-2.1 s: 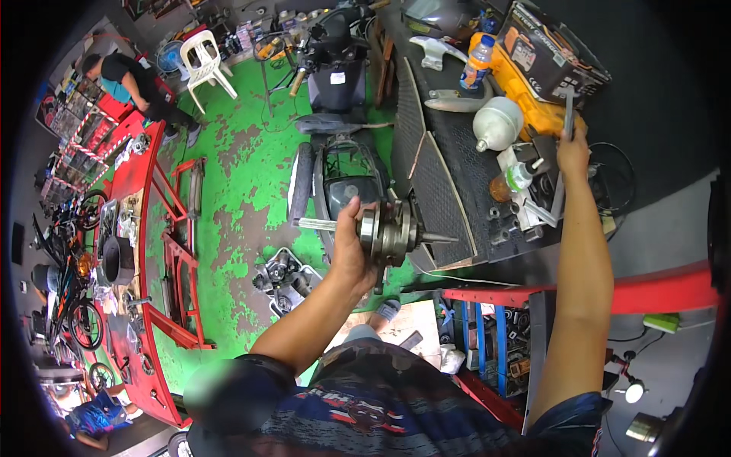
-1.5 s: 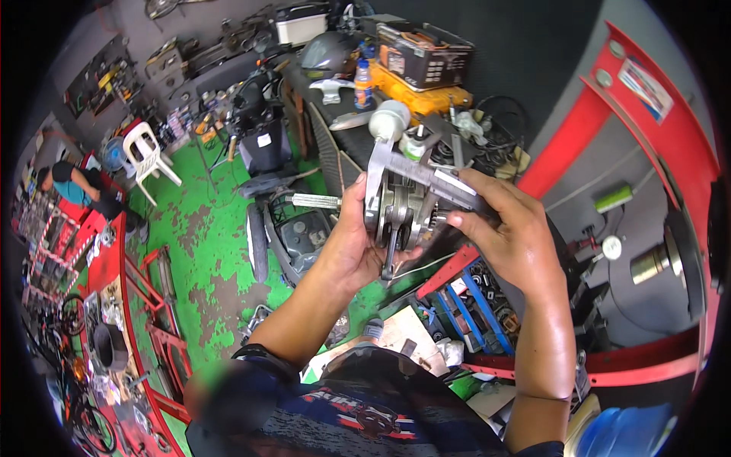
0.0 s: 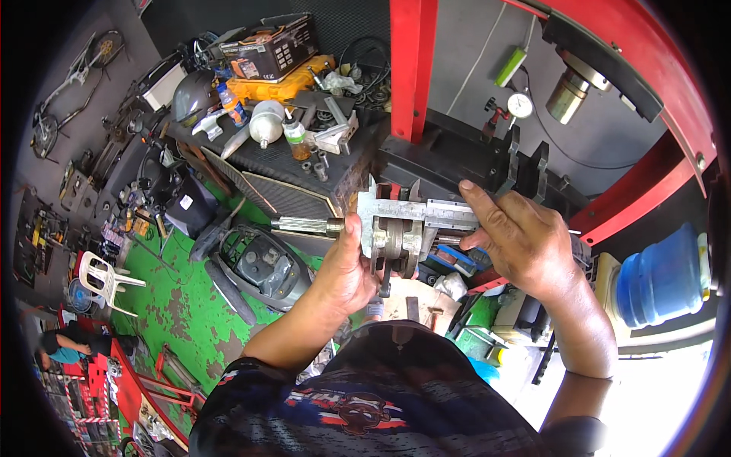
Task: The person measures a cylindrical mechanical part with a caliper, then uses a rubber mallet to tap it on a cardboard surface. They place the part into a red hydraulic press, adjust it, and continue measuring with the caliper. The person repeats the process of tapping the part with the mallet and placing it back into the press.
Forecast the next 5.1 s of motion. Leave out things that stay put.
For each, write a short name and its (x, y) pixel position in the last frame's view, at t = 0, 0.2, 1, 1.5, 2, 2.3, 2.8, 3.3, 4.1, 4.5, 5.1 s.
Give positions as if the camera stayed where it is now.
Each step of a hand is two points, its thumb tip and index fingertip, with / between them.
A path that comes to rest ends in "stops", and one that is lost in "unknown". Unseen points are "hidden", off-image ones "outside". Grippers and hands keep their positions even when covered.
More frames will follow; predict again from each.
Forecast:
steel crankshaft with connecting rod: (394, 235) (400, 238) (419, 241) (427, 245) (428, 246) (430, 246) (432, 248) (433, 249) (436, 182) (401, 164) (387, 189)
steel vernier caliper: (428, 213) (433, 215) (456, 223) (461, 227) (464, 229) (466, 230) (467, 232) (467, 233) (484, 255) (538, 280) (410, 278)
left hand: (332, 215)/(395, 207) (337, 215)/(400, 203) (359, 221)/(423, 208) (371, 224)/(422, 194) (371, 225)/(424, 202) (384, 230)/(418, 193) (390, 233)/(420, 195) (385, 234)/(425, 199) (384, 157)/(415, 139) (363, 168)/(353, 112) (369, 251)/(316, 154)
right hand: (468, 244)/(466, 183) (475, 248)/(473, 185) (496, 255)/(499, 193) (501, 262)/(506, 200) (500, 262)/(506, 204) (500, 262)/(508, 204) (500, 264)/(507, 208) (502, 265)/(509, 209) (429, 259)/(462, 271) (457, 257)/(489, 230) (431, 253)/(443, 224)

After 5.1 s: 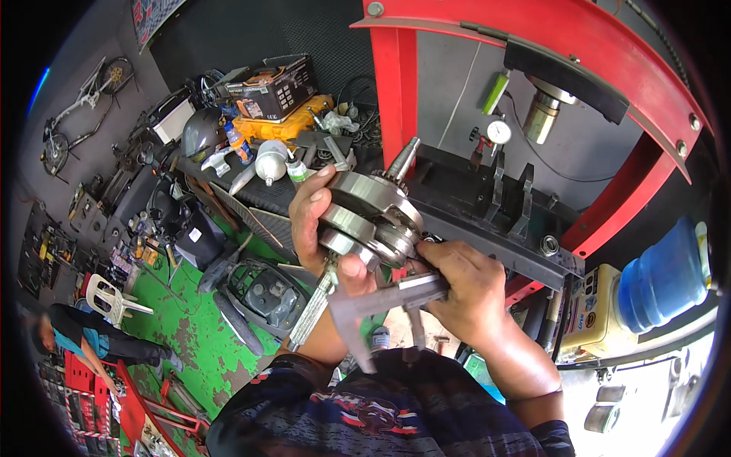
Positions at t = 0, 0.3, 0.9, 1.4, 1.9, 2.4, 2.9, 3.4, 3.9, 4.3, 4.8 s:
steel crankshaft with connecting rod: (369, 219) (366, 226) (375, 230) (435, 247) (418, 216) (426, 270) (424, 273) (426, 276) (422, 283) stops
steel vernier caliper: (395, 297) (394, 330) (411, 336) (499, 216) (481, 216) (461, 243) (457, 245) (459, 246) (454, 258) (453, 261) (456, 263)
left hand: (352, 271)/(308, 193) (348, 286)/(311, 196) (356, 282)/(320, 195) (425, 309)/(432, 228) (366, 188)/(417, 176) (380, 230)/(417, 229) (382, 232)/(420, 229) (383, 232)/(422, 229) (384, 241)/(430, 235) stops
right hand: (414, 274)/(421, 248) (415, 277)/(422, 262) (421, 290)/(426, 258) (480, 237)/(437, 248) (450, 251)/(449, 249) (490, 276)/(490, 237) (488, 275)/(486, 235) (491, 278)/(490, 236) (493, 289)/(493, 240) (492, 296)/(492, 247) (493, 302)/(494, 249)

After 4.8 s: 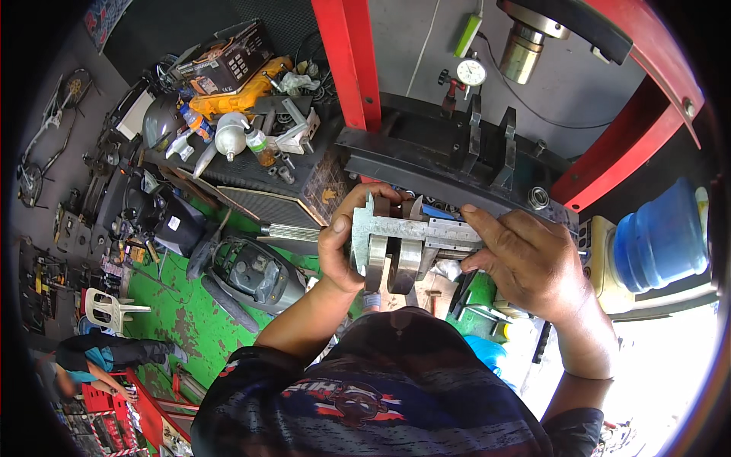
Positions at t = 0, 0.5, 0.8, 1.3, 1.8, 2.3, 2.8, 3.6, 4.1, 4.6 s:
steel crankshaft with connecting rod: (391, 258) (389, 257) (385, 257) (349, 255) (281, 299) (271, 303) (281, 285) (365, 319) (384, 319) (389, 303)
steel vernier caliper: (425, 231) (422, 231) (419, 230) (374, 222) (286, 106) (284, 105) hidden hidden hidden hidden
left hand: (336, 217)/(395, 194) (334, 218)/(391, 192) (327, 216)/(391, 194) (304, 231)/(350, 212) (249, 292)/(278, 281) (242, 299)/(265, 288) (254, 269)/(283, 265) (349, 302)/(360, 305) (383, 309)/(380, 310) (386, 294)/(383, 295)
right hand: (475, 273)/(470, 213) (473, 272)/(467, 212) (468, 271)/(464, 213) (412, 243)/(404, 199) (300, 120)/(300, 112) (292, 121)/(291, 114) (281, 169)/(278, 154) (431, 349)/(435, 345) (414, 325)/(425, 317) (407, 302)/(416, 296)

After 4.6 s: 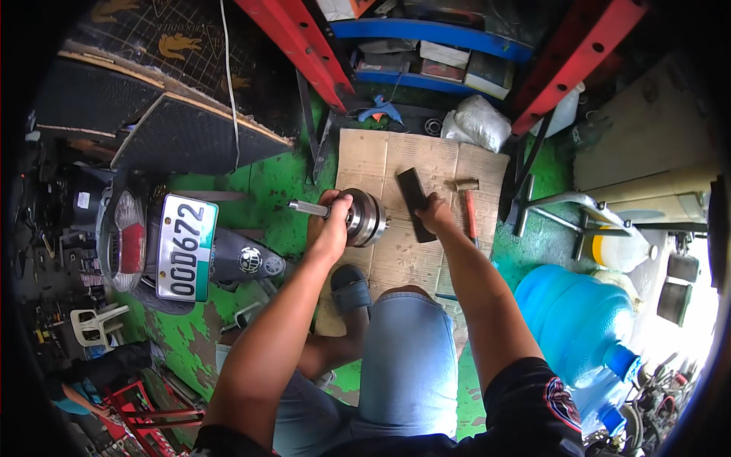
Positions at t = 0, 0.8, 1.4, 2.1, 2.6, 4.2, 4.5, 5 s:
steel crankshaft with connecting rod: (359, 217) (414, 203) (392, 206) (408, 211) (407, 211) (392, 205) (405, 209) (446, 215)
orange-handled mallet: (469, 211) (469, 211) (469, 211) (461, 221) (462, 214) (469, 223) (473, 215) (490, 186)
dark flat metal plate: (417, 205) (440, 208) (434, 245) (429, 263) stops
left hand: (344, 195)/(344, 201) (420, 191)/(402, 182) (398, 197)/(378, 190) (427, 215)/(394, 196) (424, 216)/(394, 195) (398, 193)/(385, 194) (388, 180)/(421, 202) (430, 182)/(448, 216)
right hand: (414, 213)/(429, 199) (444, 206)/(451, 192) (435, 250)/(443, 239) (465, 237)/(464, 252) (476, 237)/(467, 257) (468, 237)/(474, 252) (466, 230)/(471, 241) (456, 196)/(468, 204)

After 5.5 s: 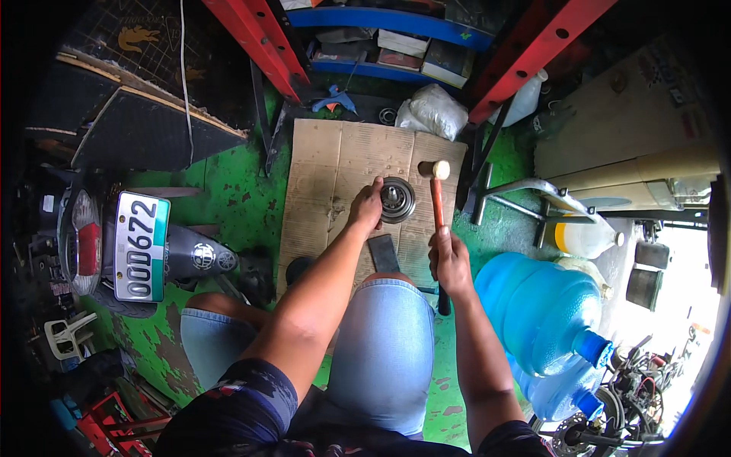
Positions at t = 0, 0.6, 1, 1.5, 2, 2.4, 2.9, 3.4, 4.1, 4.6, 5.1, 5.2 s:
steel crankshaft with connecting rod: (394, 199) (395, 205) (375, 198) (324, 157) (297, 107) hidden hidden hidden hidden hidden hidden hidden
left hand: (379, 176)/(383, 198) (381, 181)/(384, 202) (356, 179)/(372, 201) (311, 153)/(349, 166) (197, 110)/(315, 79) unknown
right hand: (442, 226)/(432, 244) (446, 245)/(437, 266) (415, 242)/(432, 237) (389, 270)/(400, 247) (331, 235)/(337, 218) unknown

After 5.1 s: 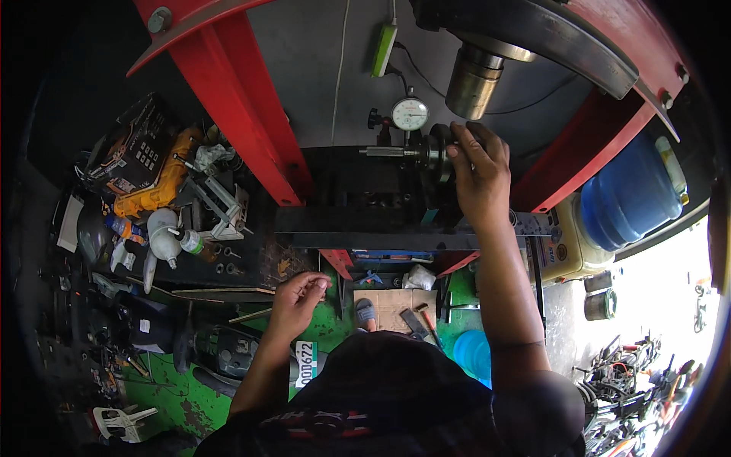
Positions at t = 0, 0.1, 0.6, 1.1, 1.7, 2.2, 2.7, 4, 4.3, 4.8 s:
steel crankshaft with connecting rod: (440, 154) (438, 155) (439, 155) (437, 155) (441, 155) (415, 155) (415, 155) (449, 157) (434, 151) (413, 144)
left hand: (323, 283)/(328, 280) (323, 282)/(328, 279) (356, 175)/(353, 164) (394, 146)/(390, 139) (376, 121)/(376, 106) (380, 121)/(382, 107) (384, 111)/(384, 124) (442, 151)/(451, 116) (422, 145)/(439, 108) (405, 133)/(430, 98)
right hand: (457, 148)/(462, 124) (458, 152)/(463, 125) (459, 157)/(461, 131) (458, 154)/(463, 133) (451, 178)/(452, 157) (409, 132)/(405, 89) (410, 127)/(404, 84) (410, 229)/(426, 196) (396, 221)/(407, 197) (387, 211)/(397, 186)

